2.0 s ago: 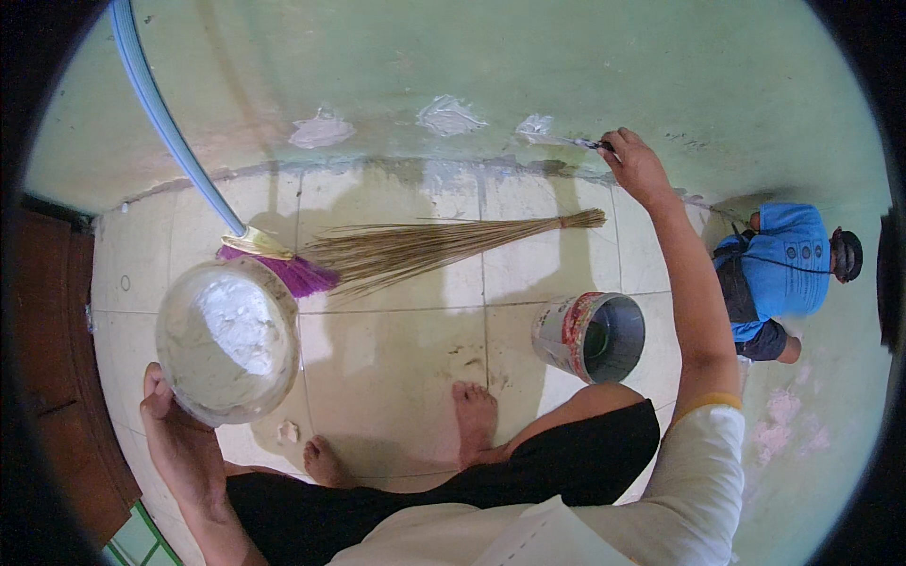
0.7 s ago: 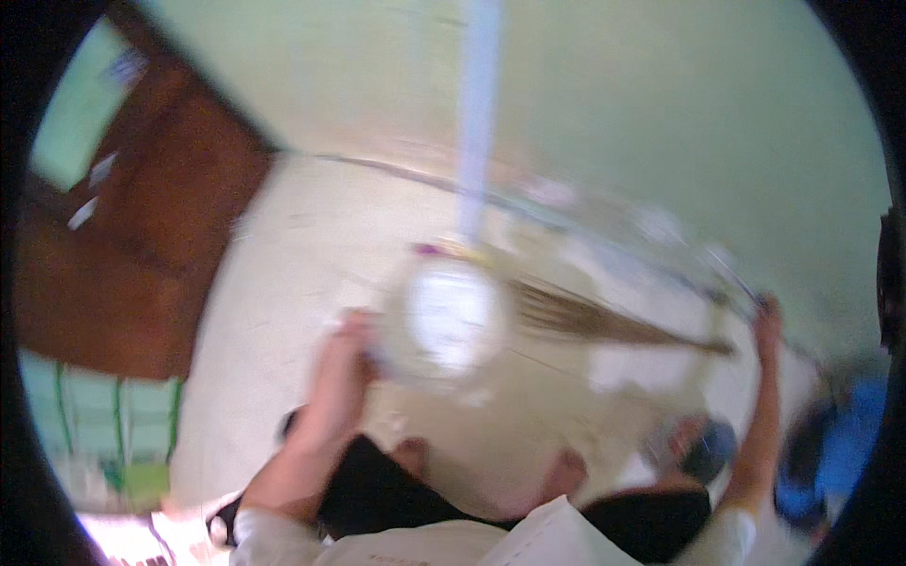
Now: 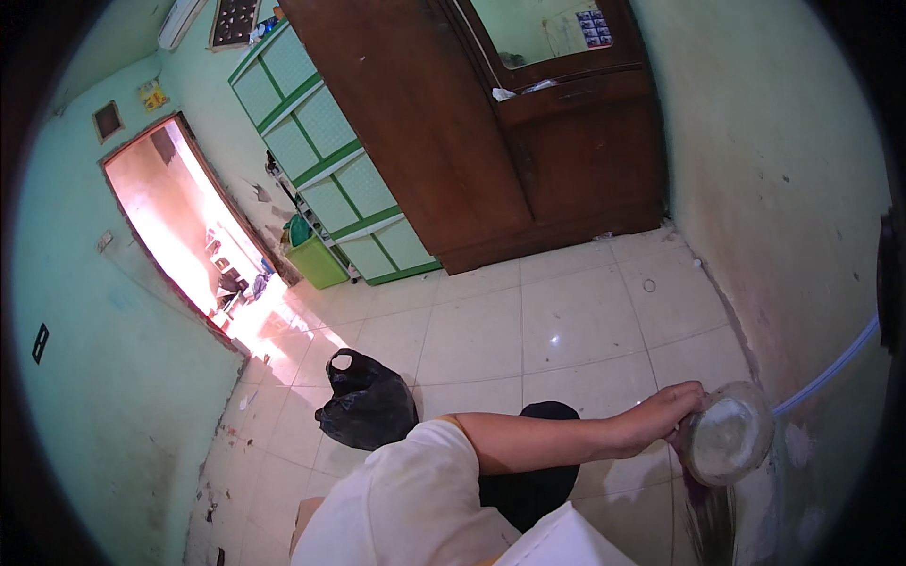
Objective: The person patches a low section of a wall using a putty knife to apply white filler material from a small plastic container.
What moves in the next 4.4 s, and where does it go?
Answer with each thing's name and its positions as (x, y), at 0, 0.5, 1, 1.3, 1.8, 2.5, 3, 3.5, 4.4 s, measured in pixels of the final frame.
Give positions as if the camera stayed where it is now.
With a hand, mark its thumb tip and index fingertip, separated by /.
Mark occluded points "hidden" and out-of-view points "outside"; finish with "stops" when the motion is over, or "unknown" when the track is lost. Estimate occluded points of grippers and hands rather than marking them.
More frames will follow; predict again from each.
clear plastic container of white filler: (725, 433) (700, 424) (697, 418) (702, 421) (696, 421) (707, 426) (705, 418) (700, 416) (690, 413)
left hand: (698, 403)/(697, 415) (664, 388)/(673, 396) (677, 377)/(688, 386) (684, 384)/(696, 390) (678, 382)/(690, 386) (684, 378)/(684, 391) (676, 365)/(681, 381) (672, 363)/(680, 375) (661, 357)/(677, 365)

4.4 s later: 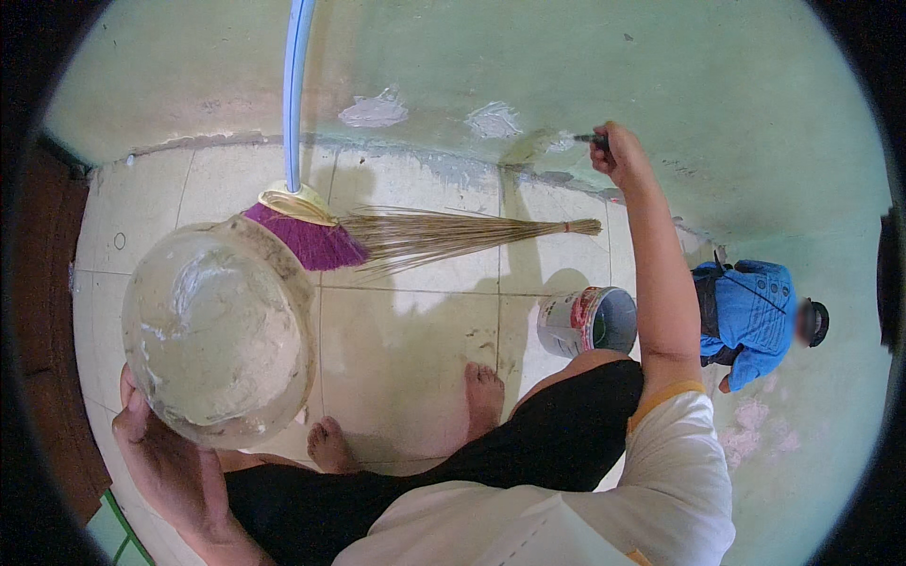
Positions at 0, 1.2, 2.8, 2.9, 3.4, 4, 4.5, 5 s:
clear plastic container of white filler: (219, 334) (213, 329) (203, 339) (212, 343) (194, 362) (200, 360) (206, 351) (206, 359)
putty knife with dark handle: (578, 139) (574, 147) (562, 174) (549, 178) (533, 158) (526, 139) (521, 170) (492, 149)
left hand: (127, 398)/(145, 351) (130, 392)/(146, 348) (122, 395)/(142, 351) (126, 391)/(147, 350) (121, 416)/(131, 366) (125, 407)/(137, 361) (129, 397)/(147, 352) (127, 408)/(144, 358)
right hand: (595, 128)/(594, 138) (600, 148)/(593, 153) (548, 181)/(539, 190) (538, 178)/(530, 184) (507, 159)/(516, 165) (490, 136)/(521, 149) (488, 166)/(513, 180) (462, 156)/(492, 165)

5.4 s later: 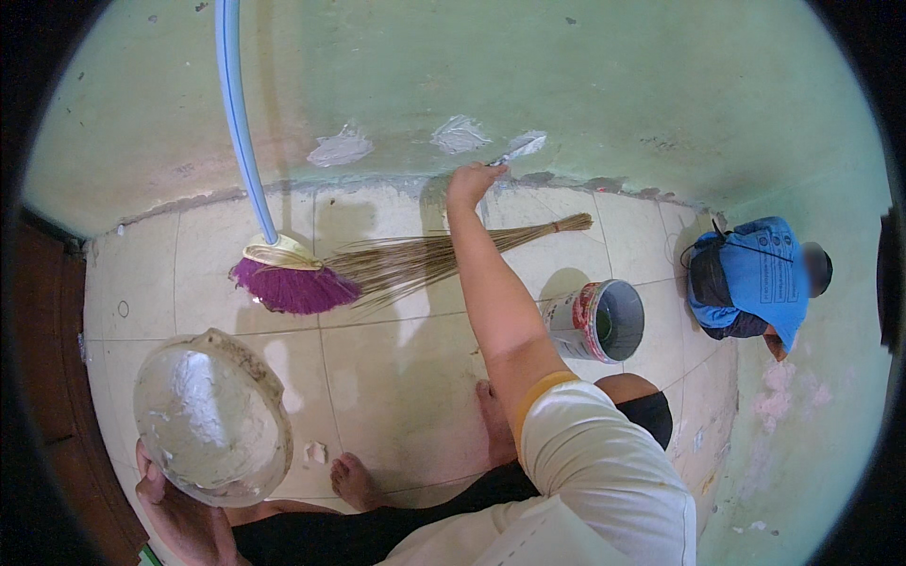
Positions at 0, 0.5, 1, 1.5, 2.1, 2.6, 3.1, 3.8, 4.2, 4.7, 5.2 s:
clear plastic container of white filler: (212, 417) (217, 419) (223, 420) (216, 436) (221, 439) (216, 436) (215, 433) (216, 433) (215, 429) (215, 412) (222, 373)
putty knife with dark handle: (507, 156) (501, 171) (444, 181) (436, 155) (437, 173) (411, 165) (413, 157) (435, 162) (344, 189) (370, 187) (339, 179)
left hand: (145, 471)/(152, 426) (147, 473)/(154, 424) (151, 472)/(165, 441) (149, 490)/(160, 454) (152, 499)/(156, 444) (148, 488)/(157, 454) (145, 482)/(158, 454) (148, 486)/(156, 446) (149, 482)/(159, 459) (144, 477)/(157, 452) (149, 434)/(162, 424)
right hand: (476, 163)/(504, 168) (472, 173)/(497, 181) (421, 188)/(427, 191) (413, 161)/(440, 166) (409, 184)/(437, 184) (384, 184)/(409, 182) (380, 161)/(408, 170) (405, 160)/(421, 173) (346, 208)/(341, 207) (415, 203)/(407, 184) (372, 188)/(364, 177)

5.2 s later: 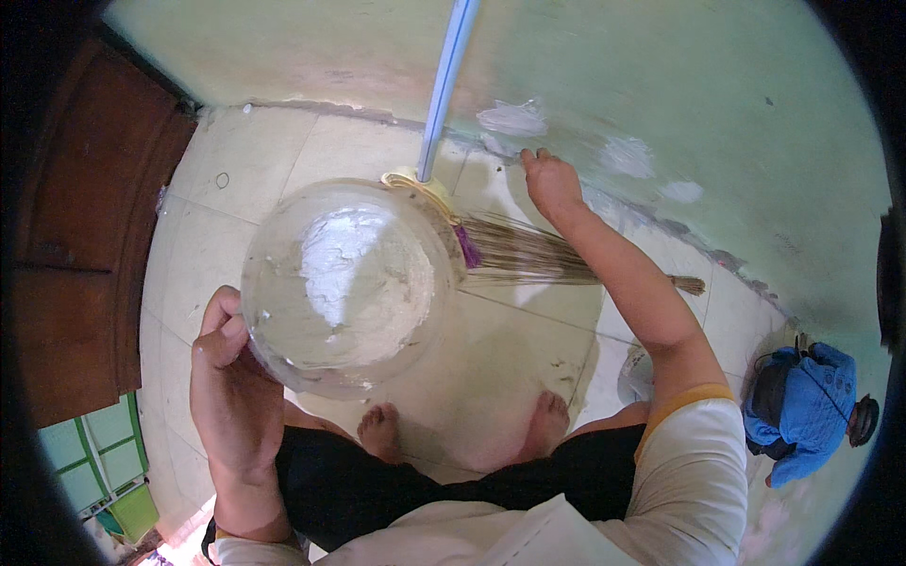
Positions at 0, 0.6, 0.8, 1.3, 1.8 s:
clear plastic container of white filler: (351, 289) (335, 301) (333, 300) (343, 301) (336, 287)
putty knife with dark handle: (507, 149) (512, 129) (522, 124) (528, 129) (540, 146)
left hand: (227, 318)/(248, 313) (216, 334)/(241, 323) (213, 333)/(239, 325) (219, 332)/(244, 325) (218, 323)/(244, 312)
right hand: (535, 171)/(531, 157) (546, 151)/(537, 137) (551, 139)/(547, 126) (558, 146)/(559, 139) (572, 159)/(572, 149)

